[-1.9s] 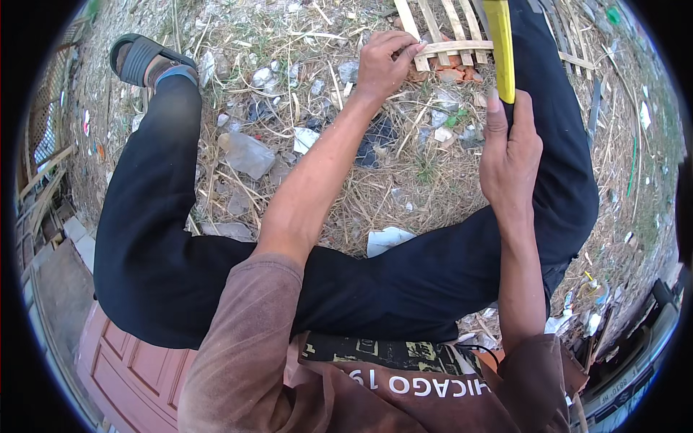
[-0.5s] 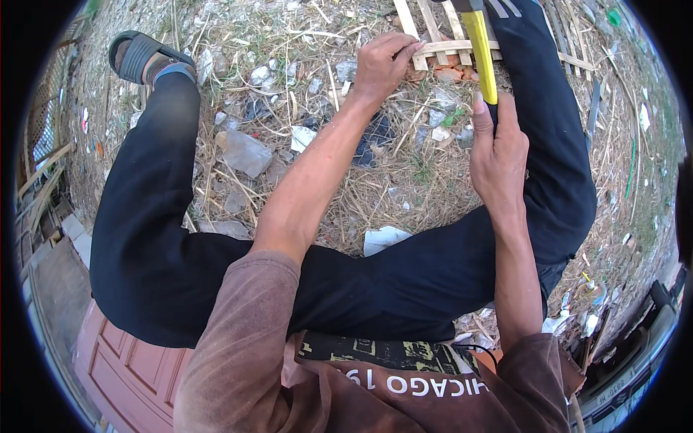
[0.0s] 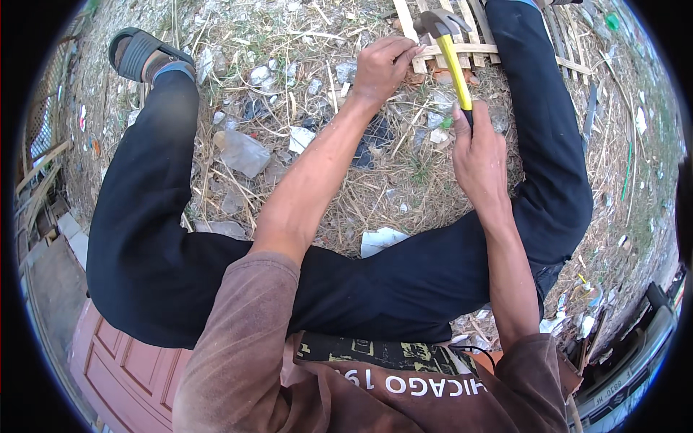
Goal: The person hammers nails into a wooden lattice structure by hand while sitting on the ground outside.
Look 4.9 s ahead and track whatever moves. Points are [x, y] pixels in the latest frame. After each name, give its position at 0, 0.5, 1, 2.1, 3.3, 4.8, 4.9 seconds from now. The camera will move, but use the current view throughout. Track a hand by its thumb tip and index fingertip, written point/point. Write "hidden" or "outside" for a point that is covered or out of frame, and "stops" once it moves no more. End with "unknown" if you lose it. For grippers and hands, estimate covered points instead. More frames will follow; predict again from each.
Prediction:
claw hammer with yellow and black handle: [459, 83] [483, 76] [473, 76] [453, 89] [455, 95] [464, 118] [464, 118]
left hand: [418, 46]/[412, 40] [413, 52]/[408, 46] [419, 52]/[416, 46] [395, 54]/[385, 64] unknown
right hand: [459, 113]/[468, 111] [466, 105]/[475, 112] [467, 103]/[477, 107] [453, 115]/[467, 116] [455, 123]/[466, 127] [458, 131]/[453, 145] [458, 130]/[453, 145]

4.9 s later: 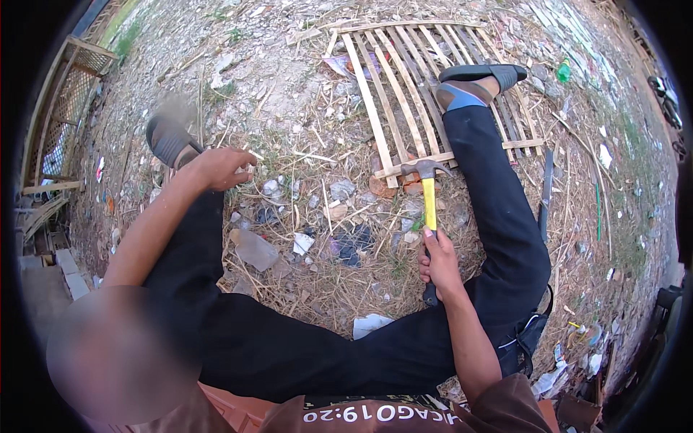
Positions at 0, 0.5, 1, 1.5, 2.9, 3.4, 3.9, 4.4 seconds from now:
claw hammer with yellow and black handle: [430, 219] [435, 218] [436, 218] [438, 217] [437, 219] [442, 218] stops
left hand: [246, 177]/[250, 163] [249, 179]/[250, 163] [248, 179]/[250, 163] [251, 188]/[255, 174] [144, 150]/[142, 144] [195, 282]/[187, 273] [195, 219]/[198, 217] [198, 218]/[200, 216]
right hand: [426, 229]/[423, 241] [425, 231]/[427, 243] [422, 232]/[426, 242] [423, 231]/[429, 241] [426, 233]/[432, 241] [436, 231]/[441, 239] [439, 235]/[441, 241] [440, 234]/[446, 245]

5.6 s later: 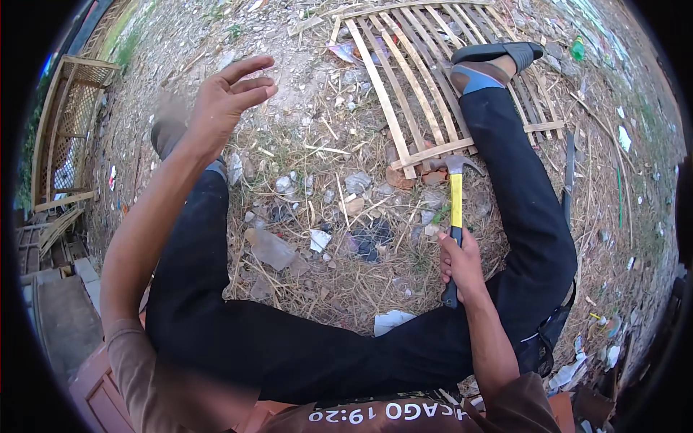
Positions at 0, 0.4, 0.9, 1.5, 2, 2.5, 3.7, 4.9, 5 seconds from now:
claw hammer with yellow and black handle: [456, 219] [467, 213] [459, 212] [456, 207] [446, 199] [437, 197] [458, 189] [451, 191] [459, 195]
left hand: [270, 85]/[271, 62] [392, 137]/[392, 137] [403, 149]/[402, 147] [405, 156]/[403, 151] stops
right hand: [439, 234]/[444, 240] [450, 228]/[456, 233] [442, 226]/[447, 232] [443, 226]/[446, 234] [439, 220]/[447, 227] [437, 218]/[446, 221] [444, 209]/[454, 210] stops

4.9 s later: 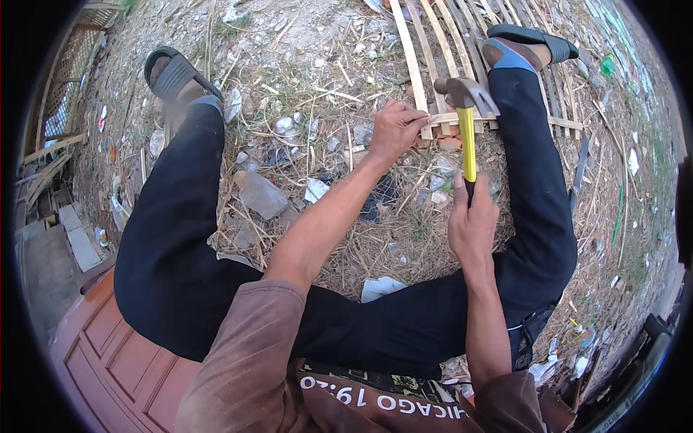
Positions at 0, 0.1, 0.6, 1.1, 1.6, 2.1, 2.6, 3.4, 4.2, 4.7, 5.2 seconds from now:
claw hammer with yellow and black handle: [469, 160] [477, 167] [484, 156] [466, 168] [482, 166] [458, 163] [459, 162] [479, 168] [486, 151] [452, 163] [487, 142]
left hand: [429, 121]/[425, 116] [424, 120]/[420, 115] [427, 117]/[423, 112] [426, 119]/[422, 113] [432, 130]/[421, 105] [407, 116]/[404, 128] [407, 119]/[411, 136] [425, 121]/[421, 112] [429, 118]/[418, 119] [433, 117]/[417, 116] [430, 119]/[407, 113]
right hand: [458, 180]/[466, 187] [458, 179]/[466, 182] [467, 175]/[474, 181] [462, 178]/[468, 183] [470, 181]/[471, 188] [450, 184]/[457, 191] [461, 176]/[465, 186] [465, 184]/[469, 193] [466, 173]/[471, 181] [458, 175]/[465, 182] [468, 169]/[475, 177]

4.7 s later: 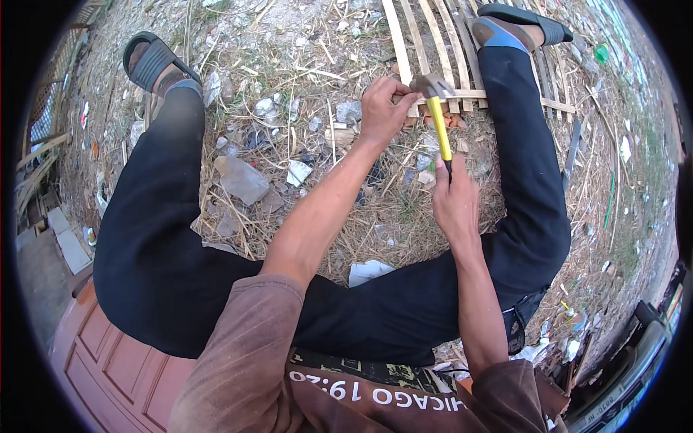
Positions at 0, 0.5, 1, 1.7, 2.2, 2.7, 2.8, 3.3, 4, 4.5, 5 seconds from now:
claw hammer with yellow and black handle: [443, 141] [480, 120] [466, 136] [462, 139] [446, 142] [461, 145] [456, 148] [468, 137] [476, 121] [500, 128] [479, 132]
left hand: [421, 95]/[405, 93] [419, 96]/[394, 90] [422, 93]/[397, 83] [421, 93]/[397, 84] [423, 94]/[401, 83] [421, 86]/[401, 84] [419, 88]/[399, 86] [417, 84]/[400, 81] [419, 81]/[394, 66] [418, 83]/[397, 70] [428, 97]/[396, 67]
right hand: [449, 154]/[456, 162] [460, 148]/[467, 156] [463, 152]/[467, 158] [455, 154]/[461, 161] [442, 157]/[446, 161] [451, 161]/[454, 168] [447, 165]/[451, 173] [455, 155]/[459, 164] [456, 144]/[461, 154] [464, 144]/[466, 151] [466, 148]/[466, 154]

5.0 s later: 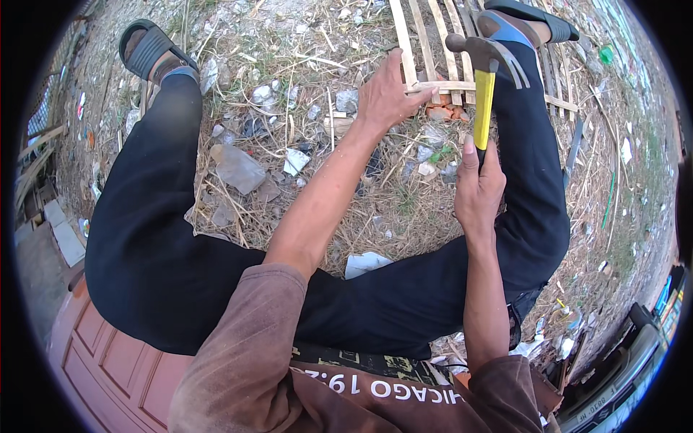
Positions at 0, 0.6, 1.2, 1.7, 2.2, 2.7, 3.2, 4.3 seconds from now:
claw hammer with yellow and black handle: [482, 124] [465, 135] [513, 121] [495, 131] [463, 131] [493, 118] [446, 127] [462, 128]
left hand: [430, 88]/[398, 57] [388, 86]/[381, 91] [371, 82]/[367, 87] [419, 89]/[412, 80] [422, 84]/[410, 80] [419, 84]/[395, 64] [423, 86]/[395, 58] [425, 87]/[397, 60]
right hand: [468, 140]/[468, 147] [455, 153]/[461, 159] [475, 142]/[472, 149] [473, 151]/[466, 157] [453, 148]/[456, 159] [468, 138]/[471, 150] [451, 140]/[457, 147] [460, 139]/[460, 147]

